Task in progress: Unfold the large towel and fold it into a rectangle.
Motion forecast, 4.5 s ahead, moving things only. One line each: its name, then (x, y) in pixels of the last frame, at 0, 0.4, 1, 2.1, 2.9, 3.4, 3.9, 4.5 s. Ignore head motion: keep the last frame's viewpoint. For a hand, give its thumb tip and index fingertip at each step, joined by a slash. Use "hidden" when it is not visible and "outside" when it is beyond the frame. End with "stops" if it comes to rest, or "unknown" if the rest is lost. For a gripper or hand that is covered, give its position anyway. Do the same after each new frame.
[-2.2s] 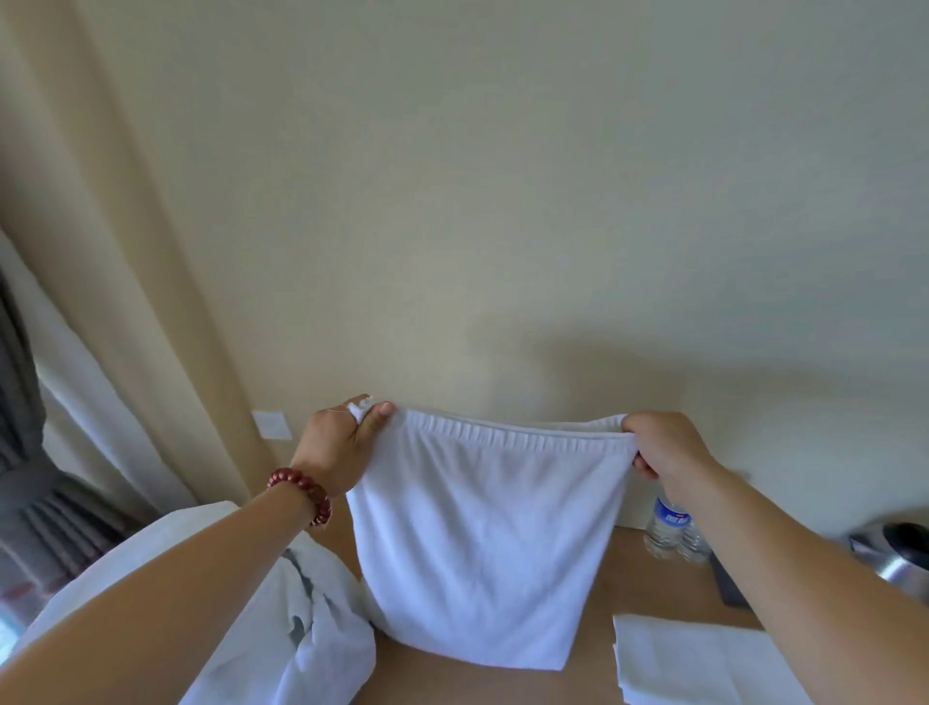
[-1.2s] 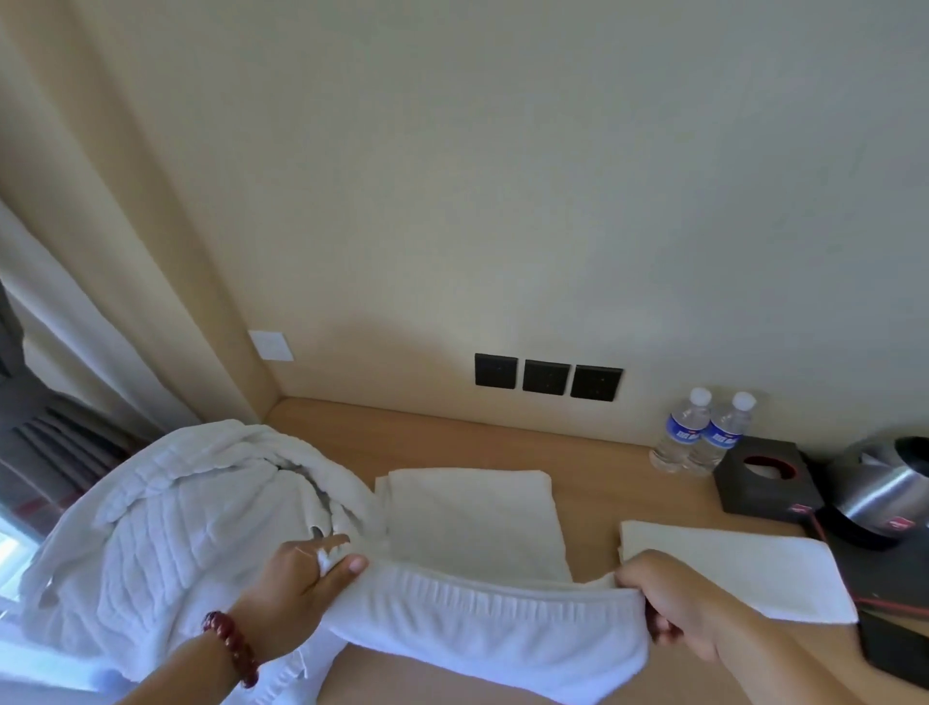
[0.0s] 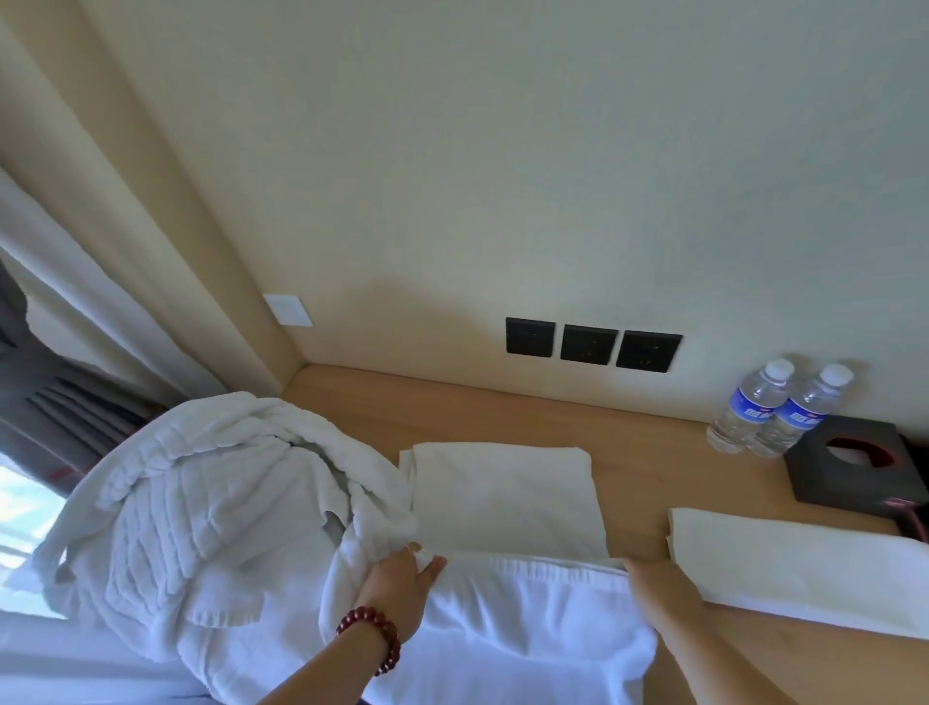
large white towel: (508, 579) (510, 554) (502, 526) (544, 496) (527, 579) (523, 582) (534, 555) (537, 553)
right hand: (624, 554)/(627, 576) (578, 520)/(579, 515) (528, 453)/(523, 444) (626, 508)/(626, 498) outside outside (630, 647)/(621, 635) outside

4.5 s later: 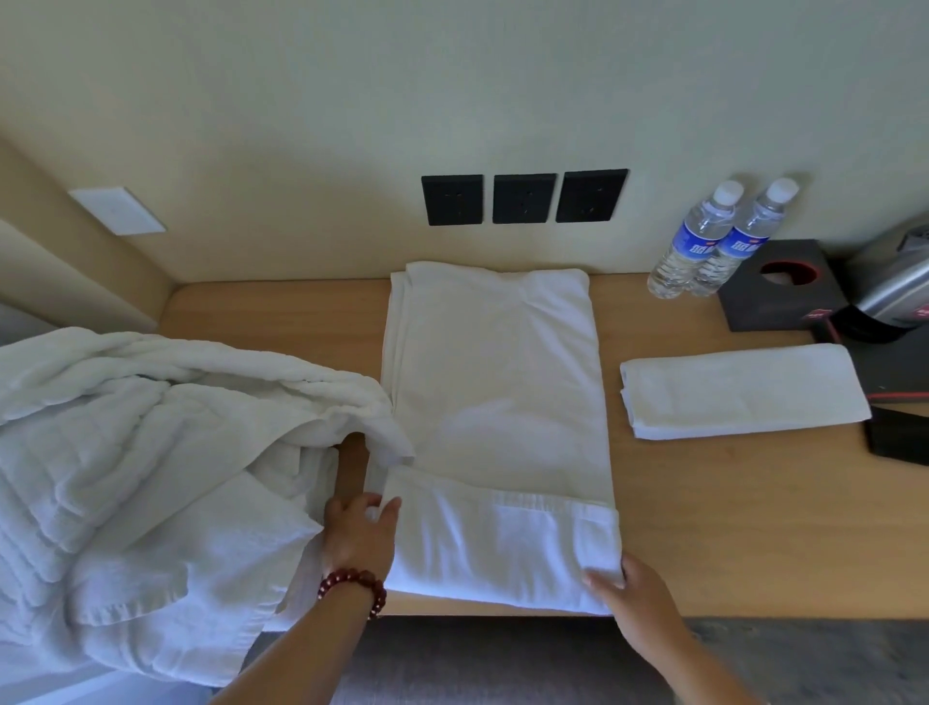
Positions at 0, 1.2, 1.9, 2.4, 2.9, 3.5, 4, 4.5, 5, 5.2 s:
large white towel: (501, 436) (504, 436) (506, 435) (505, 446) (508, 448) (505, 481) (507, 483) (505, 503) (505, 492) (504, 472)
left hand: (396, 497)/(383, 510) (424, 532)/(422, 520) (445, 514)/(436, 482) (529, 608)/(546, 572) (491, 610)/(464, 593) (476, 675)/(437, 662) (472, 693)/(445, 683) outside (480, 574)/(467, 513) (480, 566)/(453, 518)
right hand: (583, 577)/(582, 568) (614, 574)/(604, 548) (600, 503)/(596, 491) (634, 643)/(595, 645) (651, 619)/(623, 619) (589, 692)/(579, 631) outside/(542, 690) outside (551, 579)/(555, 543) (543, 552)/(553, 513)

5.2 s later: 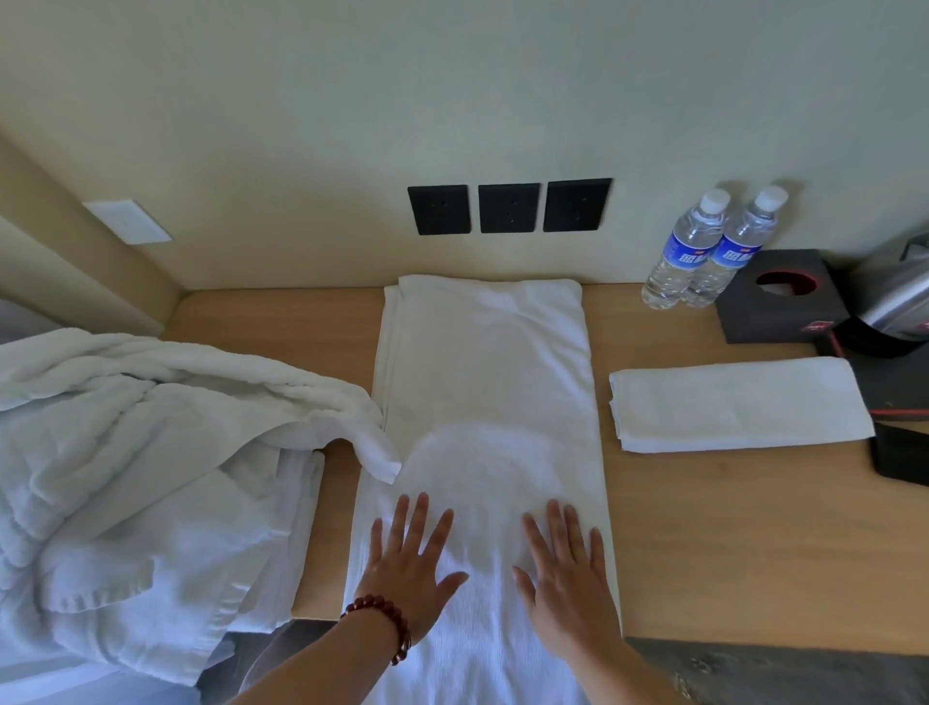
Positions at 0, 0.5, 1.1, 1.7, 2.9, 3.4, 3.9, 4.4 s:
large white towel: (486, 480) (488, 454) (484, 415) (493, 393) (492, 377) (492, 372) (493, 376) (491, 394)
left hand: (456, 573)/(435, 525) (448, 538)/(419, 499) (468, 464)/(446, 431) (443, 345)/(408, 321) (415, 280)/(415, 279) (407, 268)/(409, 265) (400, 281)/(399, 283) (406, 334)/(411, 329)
right hand: (521, 562)/(535, 523) (521, 541)/(534, 505) (515, 432)/(528, 406) (536, 345)/(557, 325) (571, 294)/(561, 280) (585, 281)/(574, 274) (561, 291)/(570, 269) (575, 310)/(570, 313)

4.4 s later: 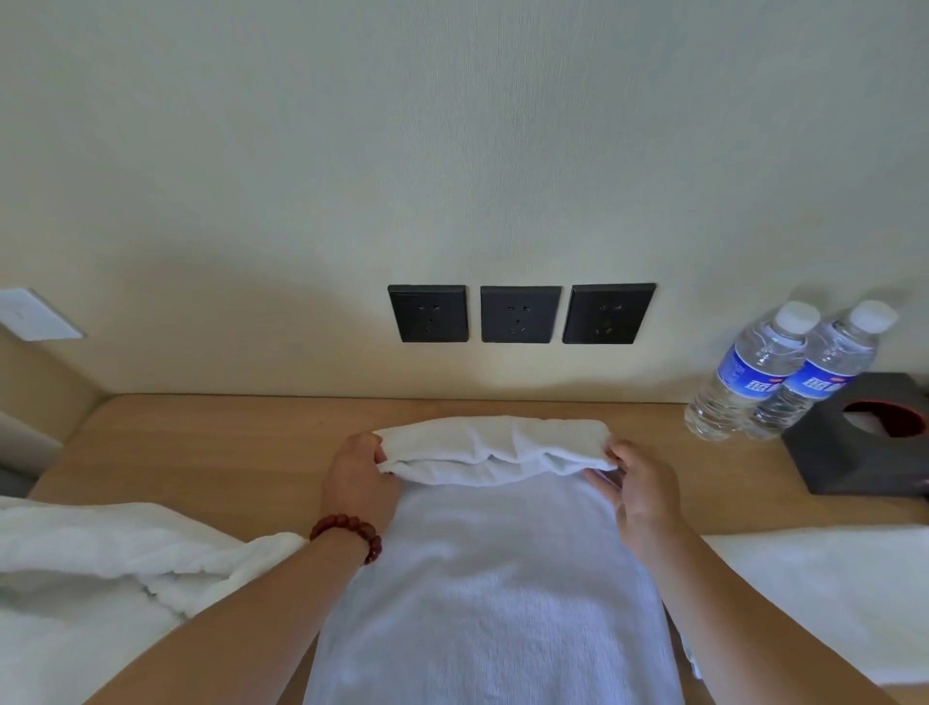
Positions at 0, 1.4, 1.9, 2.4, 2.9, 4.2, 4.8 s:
large white towel: (493, 567) (496, 576) (493, 581) (498, 562) (502, 515) (508, 527) (495, 527)
left hand: (379, 468)/(384, 463) (359, 580)/(368, 536) unknown
right hand: (606, 444)/(600, 448) (626, 525)/(613, 528) (591, 443)/(605, 468) (584, 470)/(588, 479) (586, 395)/(584, 393) (609, 477)/(613, 477) (587, 479)/(592, 437)

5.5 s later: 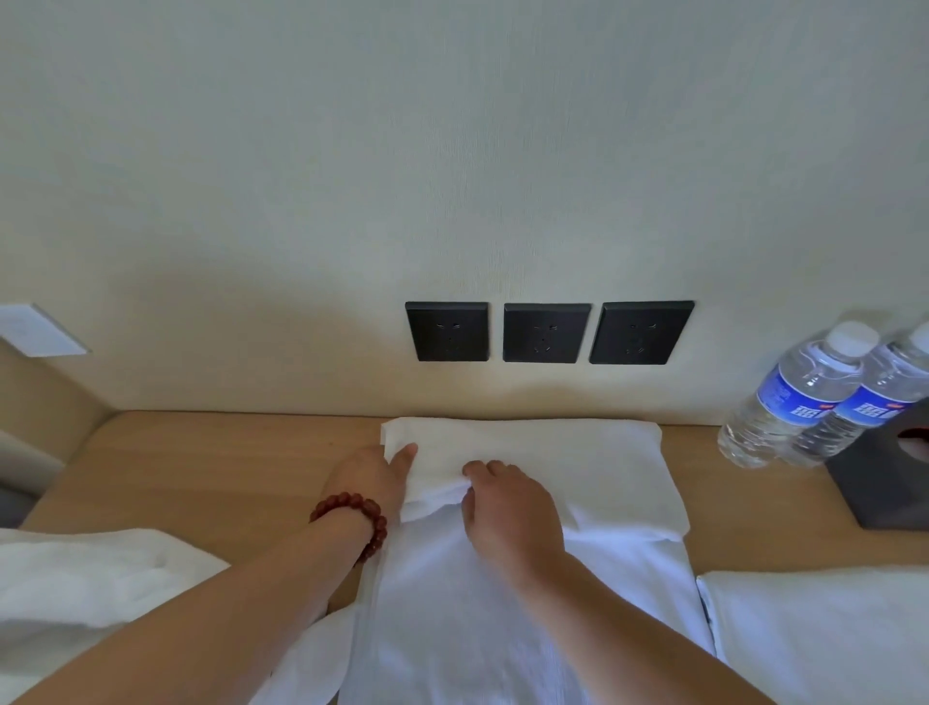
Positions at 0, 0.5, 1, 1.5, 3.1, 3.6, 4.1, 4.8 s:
large white towel: (523, 567) (522, 565) (523, 563) (525, 567) (515, 550) (510, 523) stops
left hand: (407, 437)/(390, 471) (416, 452)/(420, 492) (392, 460)/(397, 493) (441, 509)/(434, 510) (399, 492)/(401, 484) unknown
right hand: (470, 494)/(466, 475) (465, 474)/(474, 482) (490, 534)/(476, 498) (481, 497)/(486, 481) (485, 407)/(496, 431) (475, 352)/(485, 366) (483, 358)/(494, 368) (480, 369)/(494, 389)

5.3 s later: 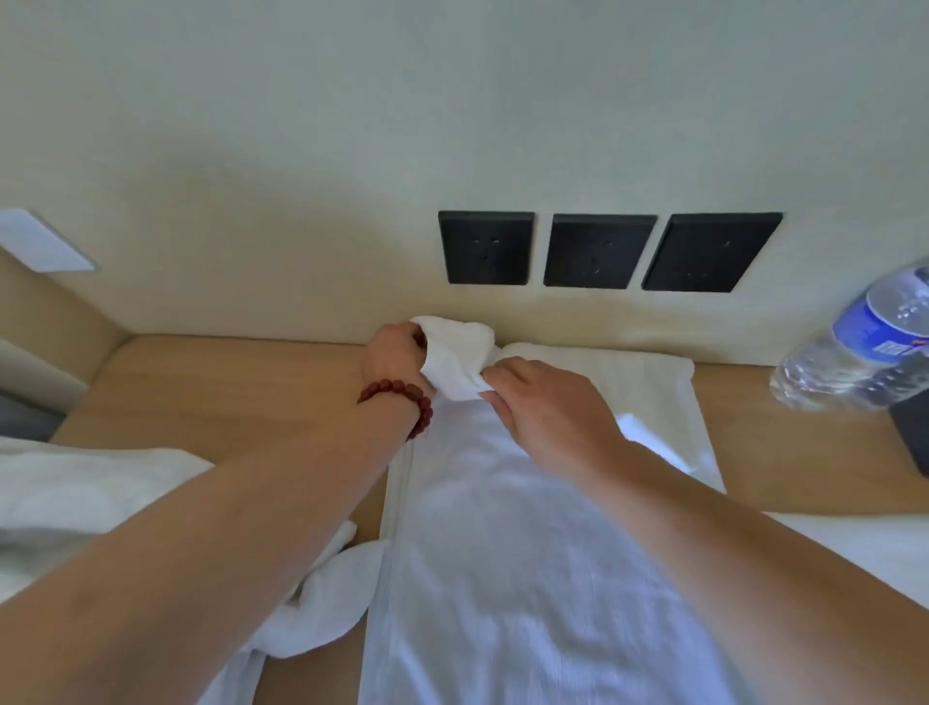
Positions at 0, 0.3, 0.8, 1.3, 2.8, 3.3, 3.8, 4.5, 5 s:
large white towel: (544, 523) (544, 576) (561, 539) (561, 539) (561, 539) (552, 527) (561, 551) (569, 527) (539, 551)
left hand: (413, 338)/(419, 341) (357, 389)/(370, 396) unknown
right hand: (493, 390)/(497, 384) (509, 485)/(484, 458) unknown

